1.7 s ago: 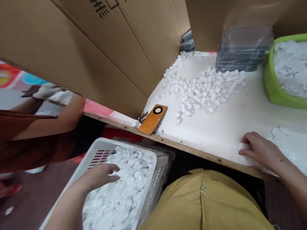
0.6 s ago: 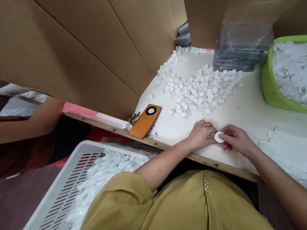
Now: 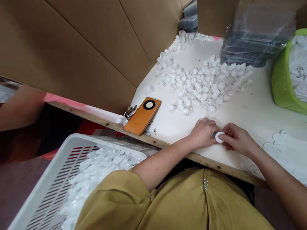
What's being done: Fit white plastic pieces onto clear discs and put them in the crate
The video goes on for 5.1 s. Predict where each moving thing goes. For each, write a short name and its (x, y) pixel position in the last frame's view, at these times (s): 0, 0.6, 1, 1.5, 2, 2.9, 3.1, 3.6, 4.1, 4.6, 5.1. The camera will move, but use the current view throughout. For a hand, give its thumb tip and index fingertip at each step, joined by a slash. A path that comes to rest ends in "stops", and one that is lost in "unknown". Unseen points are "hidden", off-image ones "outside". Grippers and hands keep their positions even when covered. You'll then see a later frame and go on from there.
clear round disc: hidden hidden hidden hidden hidden (236, 134) (224, 137) (212, 137) (211, 135) (178, 142) hidden
small white plastic piece: hidden hidden hidden hidden hidden (208, 131) (211, 136) (211, 137) (210, 135) (177, 142) hidden
left hand: (223, 142)/(218, 136) (223, 142)/(218, 136) (223, 147)/(219, 137) (221, 141)/(219, 133) (107, 168)/(105, 166) (207, 134)/(210, 127) (213, 142)/(213, 134) (215, 143)/(211, 135) (213, 141)/(210, 131) (181, 150)/(180, 142) (176, 128)/(176, 122)
right hand: (218, 135)/(223, 135) (218, 135)/(223, 135) (217, 135)/(223, 135) (214, 135)/(221, 133) (279, 135)/(284, 133) (237, 133)/(234, 133) (226, 135)/(225, 135) (211, 135)/(216, 136) (211, 135)/(216, 134) (235, 138)/(237, 138) (239, 137)/(242, 136)

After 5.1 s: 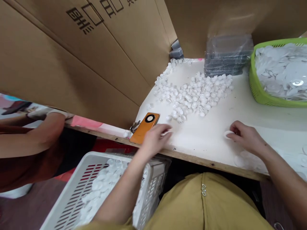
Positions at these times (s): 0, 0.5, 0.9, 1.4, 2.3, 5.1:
clear round disc: (229, 134) (220, 128) (220, 130) (210, 133) (205, 137) hidden
small white plastic piece: hidden (208, 125) (209, 132) (209, 133) (204, 137) hidden
pile of white plastic pieces: (194, 95) (194, 95) (194, 95) (194, 95) (194, 95) (203, 107)
left hand: (171, 133)/(172, 129) (210, 128)/(209, 125) (210, 138)/(211, 129) (212, 138)/(208, 135) (209, 144)/(208, 139) unknown
right hand: (229, 134)/(232, 133) (221, 129)/(221, 127) (220, 130)/(221, 128) (210, 132)/(213, 132) (204, 137)/(208, 137) (218, 131)/(217, 123)

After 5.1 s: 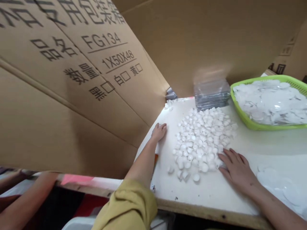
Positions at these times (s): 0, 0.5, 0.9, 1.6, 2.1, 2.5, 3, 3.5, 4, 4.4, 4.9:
pile of white plastic pieces: (202, 139) (207, 138) (207, 138) (203, 132) stops
small white plastic piece: hidden hidden hidden (229, 187) (218, 160) (221, 171) (223, 176) (222, 175) stops
clear round disc: hidden hidden hidden hidden hidden hidden (256, 187) (243, 172) (224, 175) stops
right hand: (222, 167)/(219, 156) (225, 168)/(222, 158) (225, 167)/(222, 158) (247, 150)/(247, 144) (246, 155)/(245, 151) (260, 189)/(260, 189) (255, 189)/(258, 189) (243, 173)/(244, 171) (221, 174)/(227, 171) stops

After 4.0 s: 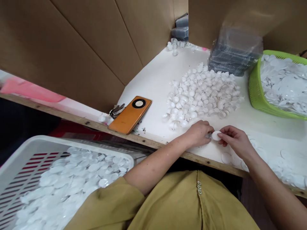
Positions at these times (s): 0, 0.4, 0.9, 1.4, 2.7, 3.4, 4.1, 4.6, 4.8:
clear round disc: hidden hidden hidden (246, 144) (227, 134) (233, 133) (215, 142) (216, 140) (215, 139)
small white plastic piece: hidden hidden hidden hidden hidden (215, 132) (214, 142) (215, 140) (214, 138)
right hand: (217, 134)/(219, 134) (213, 134)/(218, 136) (212, 134)/(217, 135) (250, 140)/(254, 143) (229, 134)/(228, 131) (234, 131)/(235, 132) (214, 139)/(218, 141) (213, 138)/(219, 140) (214, 138)/(219, 138)

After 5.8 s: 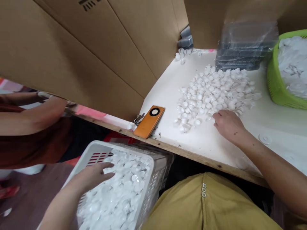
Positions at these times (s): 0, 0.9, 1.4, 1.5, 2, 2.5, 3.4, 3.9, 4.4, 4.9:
small white plastic piece: hidden (200, 128) (208, 135) (218, 140) (209, 133) (222, 141) (221, 142) (218, 138) (217, 141) hidden
clear round disc: hidden hidden hidden hidden (261, 136) (236, 144) (222, 142) (220, 139) (218, 141) hidden
left hand: (115, 170)/(115, 166) (201, 130)/(202, 126) (208, 133)/(209, 134) (221, 138)/(219, 137) (208, 136)/(210, 133) (222, 145)/(225, 139) (224, 146)/(221, 142) (223, 146)/(221, 137) (221, 145)/(223, 139) (132, 158)/(131, 151)
right hand: (217, 122)/(215, 122) (263, 129)/(265, 125) (257, 134)/(263, 134) (256, 134)/(261, 133) (259, 128)/(266, 132) (236, 141)/(237, 135) (220, 139)/(226, 140) (220, 139)/(226, 139) (286, 151)/(292, 153) (267, 136)/(268, 135)

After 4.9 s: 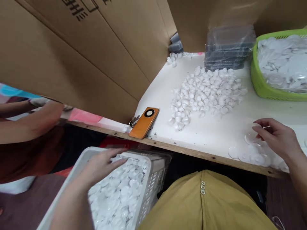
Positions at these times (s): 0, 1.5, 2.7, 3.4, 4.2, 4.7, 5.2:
clear round disc: (257, 126) (217, 129) (140, 164) hidden hidden hidden hidden
small white plastic piece: hidden (216, 129) (139, 164) hidden hidden hidden hidden
clear round disc: hidden hidden (234, 152) (231, 127) (212, 128) stops
left hand: (127, 158)/(127, 152) (220, 133)/(216, 130) (139, 161)/(135, 164) (186, 122)/(189, 123) (212, 133)/(211, 128) stops
right hand: (253, 126)/(256, 125) (214, 128)/(220, 129) (237, 153)/(234, 150) (232, 127)/(231, 125) (210, 127)/(216, 128) (207, 128)/(214, 127) (207, 128)/(213, 126)

